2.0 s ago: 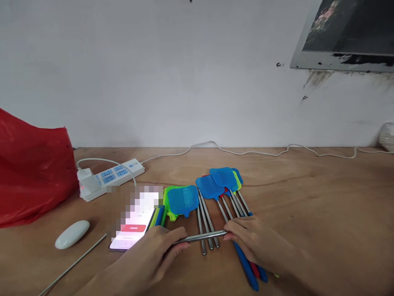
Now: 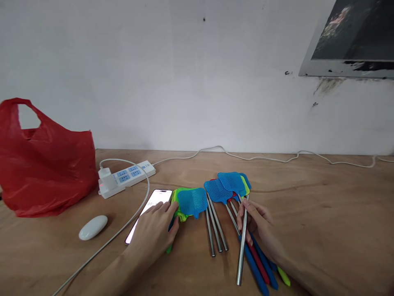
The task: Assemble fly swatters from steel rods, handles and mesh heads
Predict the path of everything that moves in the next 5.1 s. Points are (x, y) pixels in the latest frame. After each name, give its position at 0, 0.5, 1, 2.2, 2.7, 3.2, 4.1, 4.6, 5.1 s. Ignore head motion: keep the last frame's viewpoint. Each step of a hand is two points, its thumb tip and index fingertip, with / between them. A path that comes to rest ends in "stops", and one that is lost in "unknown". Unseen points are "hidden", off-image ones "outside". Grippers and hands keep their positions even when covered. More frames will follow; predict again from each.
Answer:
steel telescopic rod: (243, 243) (235, 231) (231, 214) (237, 214) (245, 210) (236, 219) (230, 226) (228, 240) (231, 231)
blue handle: (172, 222) (192, 225) (194, 237) (201, 232) (274, 261) (278, 266) (278, 269) (280, 275) (280, 272)
blue mesh head: (192, 201) (192, 201) (192, 201) (192, 201) (193, 201) (195, 217) (195, 218) (192, 212) (191, 205)
left hand: (173, 215)/(175, 215) (195, 228)/(199, 230) (202, 236)/(201, 236) (199, 233)/(195, 250) (192, 230)/(197, 206) (192, 236)/(196, 206) (198, 235)/(186, 216) (194, 225)/(183, 208) (183, 207)/(185, 192)
right hand: (243, 199)/(239, 218) (246, 197)/(242, 210) (247, 198)/(243, 206) (236, 213)/(228, 217) (243, 199)/(240, 218) (233, 211)/(224, 226) (228, 222)/(221, 240) (226, 234)/(220, 256) (229, 228)/(222, 248)

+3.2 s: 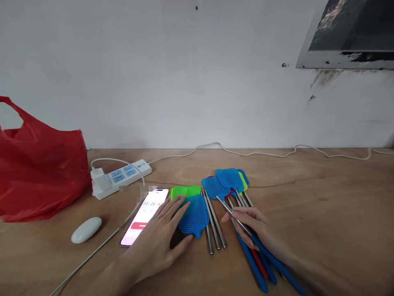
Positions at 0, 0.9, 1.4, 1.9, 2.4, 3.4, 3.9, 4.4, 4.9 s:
steel telescopic rod: (234, 216) (227, 223) (226, 237) (228, 228) (226, 235) (241, 217) (240, 219) (240, 219) (243, 216)
blue handle: (277, 265) (278, 269) (282, 275) (281, 273) (276, 276) (274, 263) (273, 265) (274, 266) (276, 262)
blue mesh head: (193, 215) (192, 216) (189, 210) (187, 203) (187, 205) (212, 178) (210, 180) (210, 179) (213, 178)
green handle: (163, 242) (163, 242) (163, 242) (163, 242) (163, 242) (166, 232) (168, 228) (174, 233) (181, 229)
left hand: (189, 234)/(193, 203) (195, 234)/(183, 215) (191, 224)/(180, 207) (179, 206)/(181, 191) (181, 207)/(183, 191) (175, 210)/(172, 209) (173, 216)/(170, 213) (176, 223)/(180, 214) (183, 230)/(183, 228)
right hand: (231, 208)/(221, 223) (226, 220)/(219, 238) (223, 232)/(217, 254) (226, 226)/(220, 245) (223, 230)/(215, 250) (236, 205)/(229, 220) (234, 206)/(227, 222) (235, 206)/(228, 221) (236, 202)/(232, 218)

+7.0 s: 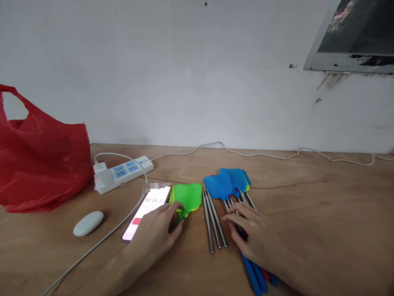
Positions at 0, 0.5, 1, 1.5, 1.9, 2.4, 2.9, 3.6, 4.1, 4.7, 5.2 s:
blue handle: (251, 271) (251, 274) (257, 282) (249, 267) stops
steel telescopic rod: (217, 220) (219, 218) (224, 221) (227, 204) (229, 203) (218, 220) (214, 234) (240, 252) (242, 248) (242, 247) (239, 244)
green handle: (177, 220) (179, 221) (183, 222) (183, 227) (183, 224) (179, 227) (187, 220) stops
left hand: (179, 219)/(181, 212) (180, 221)/(184, 214) (184, 222)/(186, 220) (186, 226)/(188, 226) (184, 221)/(184, 220) (191, 224)/(193, 220) (199, 235)/(193, 252) (198, 244)/(190, 264) (201, 246)/(193, 256) (191, 242)/(190, 262) (201, 243)/(190, 262)
right hand: (234, 223)/(223, 223) (227, 232)/(226, 236) (233, 236)/(225, 228) (237, 208)/(235, 212) (238, 200)/(236, 203) (232, 210)/(227, 220) (223, 237)/(215, 236) (217, 253)/(218, 258) (225, 249)/(228, 258) (225, 247)/(238, 262) (226, 247)/(238, 261)

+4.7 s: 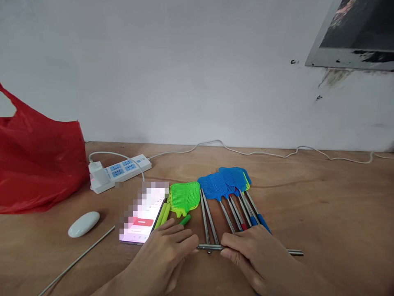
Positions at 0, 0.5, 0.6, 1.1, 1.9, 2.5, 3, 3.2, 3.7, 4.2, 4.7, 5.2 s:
steel telescopic rod: (240, 249) (237, 245) (235, 248) (217, 241) (214, 244) (218, 240) (217, 241) (217, 248) (235, 207) (239, 215) (240, 205) (235, 204)
green handle: (185, 221) (185, 221) (185, 221) (185, 221) (185, 221) (185, 221) (185, 221) (185, 221) (183, 219) (181, 217) (180, 216) (192, 231)
left hand: (188, 243)/(187, 263) (199, 244)/(187, 264) (195, 244)/(185, 263) (180, 246)/(176, 256) (182, 245)/(181, 260) (190, 244)/(179, 261) (186, 240)/(185, 258) (187, 244)/(187, 262) (190, 207)/(180, 211) (177, 239)/(185, 234) (183, 228)/(186, 230) (194, 231)/(199, 230)
right hand: (223, 247)/(236, 263) (225, 248)/(236, 261) (226, 246)/(238, 261) (242, 239)/(246, 245) (230, 245)/(226, 254) (235, 242)/(233, 251) (231, 244)/(226, 247) (222, 250)/(218, 254) (228, 198)/(228, 212) (232, 197)/(232, 214) (241, 191)/(236, 203) (241, 193)/(230, 202)

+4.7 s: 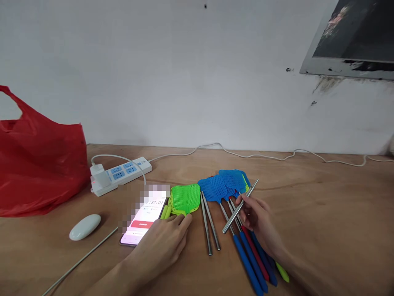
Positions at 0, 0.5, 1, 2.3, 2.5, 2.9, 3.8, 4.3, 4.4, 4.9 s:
steel telescopic rod: (240, 207) (235, 205) (233, 211) (238, 207) (239, 205) (244, 191) (232, 197) (226, 222) (227, 230) (230, 231)
green handle: (182, 218) (194, 232) (193, 229) (202, 229) (204, 231) (251, 240) (256, 252) (275, 261) (281, 260) (285, 257)
green mesh head: (185, 198) (185, 198) (185, 198) (185, 198) (185, 198) (185, 199) (186, 243) (183, 220) (183, 217) (181, 214)
left hand: (184, 230)/(187, 233) (195, 233)/(201, 232) (195, 230)/(199, 227) (199, 234)/(193, 250) (203, 239)/(196, 253) (191, 223)/(190, 201) (197, 232)/(197, 210) (181, 199)/(179, 205) (181, 198)/(178, 202) (178, 197)/(176, 199)
right hand: (242, 193)/(237, 205) (241, 194)/(231, 204) (241, 199)/(230, 210) (234, 207)/(225, 213) (231, 209)/(221, 216) (243, 193)/(238, 210) (233, 202)/(232, 223) (224, 219)/(217, 233) (227, 230)/(223, 249) (233, 232)/(232, 253)

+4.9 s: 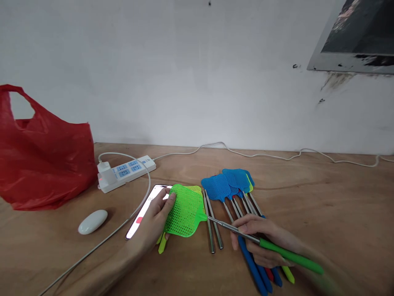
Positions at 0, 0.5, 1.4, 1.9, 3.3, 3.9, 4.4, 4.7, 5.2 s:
blue mesh head: (216, 187) (216, 187) (216, 187) (216, 187) (216, 187) (216, 187) (216, 190) (223, 191) (226, 192)
steel telescopic rod: (234, 229) (232, 232) (231, 239) (229, 242) (241, 198) (235, 203) stops
green handle: (291, 257) (286, 259) (284, 269) (284, 274) (263, 252) (261, 256) (263, 260) (263, 260) hidden
green mesh head: (185, 211) (183, 211) (186, 216) (186, 217) (228, 168) (223, 180) stops
bunch of assembled fly swatters: (246, 207) (246, 207) (246, 207) (246, 207) (246, 207) (246, 207) (247, 202) (249, 202) (252, 203)
left hand: (182, 194)/(180, 196) (180, 194)/(178, 195) (184, 200)/(182, 201) (182, 198)/(182, 201) (190, 223)/(194, 209) (193, 224)/(193, 204) (193, 224)/(193, 206) (193, 223)/(192, 205) (190, 220)/(188, 200)
right hand: (237, 230)/(236, 251) (232, 234)/(224, 251) (225, 246)/(222, 260) (224, 246)/(219, 260) (243, 210)/(235, 203) (239, 214)/(236, 215) (237, 220)/(240, 226) (240, 218)/(240, 221) (243, 221)/(240, 222)

